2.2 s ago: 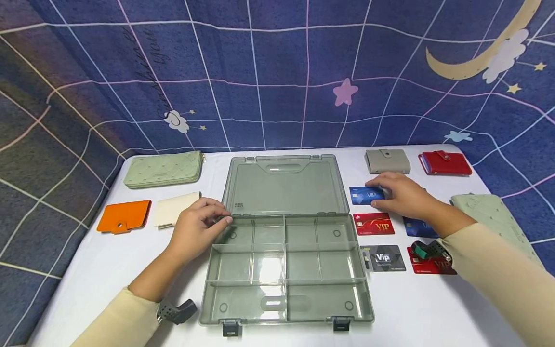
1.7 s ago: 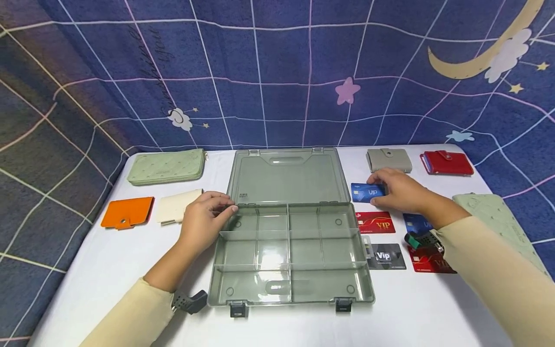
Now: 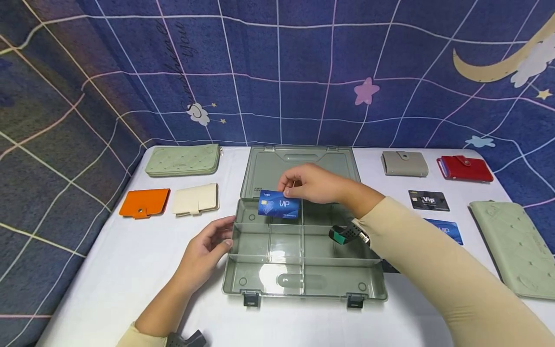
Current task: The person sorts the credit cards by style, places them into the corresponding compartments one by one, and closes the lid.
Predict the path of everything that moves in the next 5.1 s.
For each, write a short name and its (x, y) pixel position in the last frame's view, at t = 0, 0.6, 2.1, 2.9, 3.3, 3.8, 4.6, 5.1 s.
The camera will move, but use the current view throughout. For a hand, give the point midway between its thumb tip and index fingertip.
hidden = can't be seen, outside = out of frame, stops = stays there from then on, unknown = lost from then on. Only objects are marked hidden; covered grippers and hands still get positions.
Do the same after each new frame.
blue VIP card: (279, 204) (271, 219) stops
blue VIP card: (444, 230) (444, 230) hidden (440, 229) (439, 229) (443, 230) (434, 214) (391, 207)
right hand: (278, 193) (267, 211) (372, 210) (425, 224) (423, 228) (428, 221) (423, 201) (381, 196)

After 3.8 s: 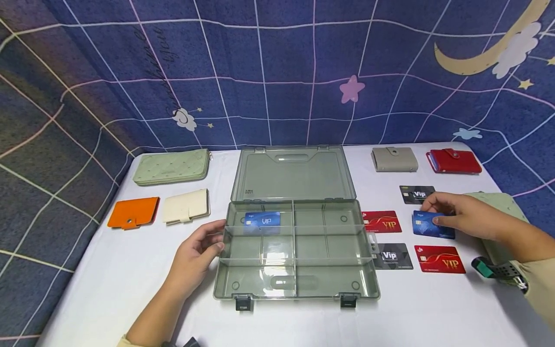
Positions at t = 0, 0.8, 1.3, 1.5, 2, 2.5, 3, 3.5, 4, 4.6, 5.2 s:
blue VIP card: (434, 225) (423, 209) (380, 204) (361, 203) (331, 212) (324, 221) stops
right hand: (419, 217) (413, 197) (370, 194) (353, 194) (323, 202) (317, 215) (320, 216) (352, 212) (380, 216) (374, 220) (375, 220)

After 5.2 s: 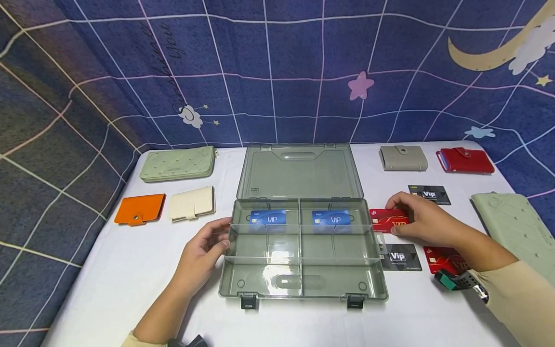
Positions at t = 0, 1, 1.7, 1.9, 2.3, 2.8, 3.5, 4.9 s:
red VIP card: (389, 221) (394, 208) (373, 202) (362, 205) (333, 210) (291, 223) (264, 240) (266, 247)
right hand: (383, 220) (390, 201) (370, 195) (359, 197) (331, 202) (288, 214) (259, 232) (274, 238)

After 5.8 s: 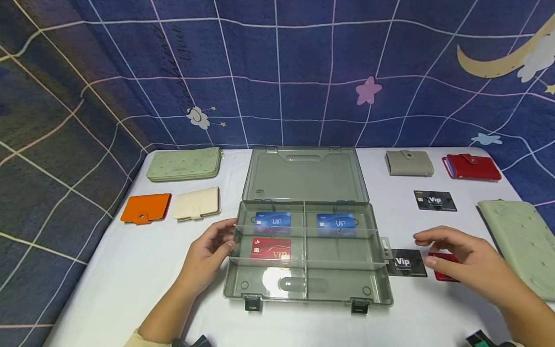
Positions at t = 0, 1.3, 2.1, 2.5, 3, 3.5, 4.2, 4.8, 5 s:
red VIP card: (447, 267) (451, 266) (453, 263) (429, 249) (383, 238) (351, 241) (338, 253) (338, 249) (335, 250)
right hand: (412, 247) (440, 264) (450, 249) (428, 238) (385, 227) (351, 231) (336, 249) stops

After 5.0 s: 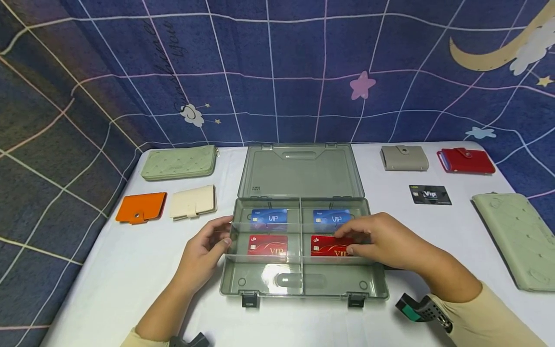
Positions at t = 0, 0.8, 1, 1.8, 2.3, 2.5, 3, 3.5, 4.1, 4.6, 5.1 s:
black VIP card: (398, 257) (398, 257) (398, 257) (399, 256) (404, 256) (406, 258) (421, 249) (409, 233) (351, 229) (310, 237) (273, 259)
right hand: (336, 244) (379, 234) (393, 238) (392, 256) (400, 253) (404, 249) (412, 237) (401, 222) (345, 218) (305, 228) (267, 248)

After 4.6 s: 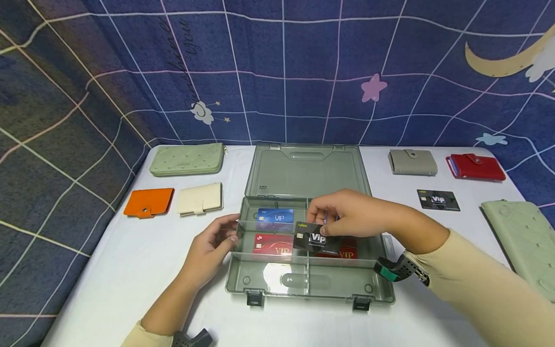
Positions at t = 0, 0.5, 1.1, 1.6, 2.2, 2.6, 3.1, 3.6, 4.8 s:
black VIP card: (317, 238) (280, 258) (269, 278) (269, 282) (271, 277) stops
right hand: (312, 228) (274, 247) (262, 270) (264, 280) (282, 278) (331, 241) (394, 201) (424, 191) (423, 198)

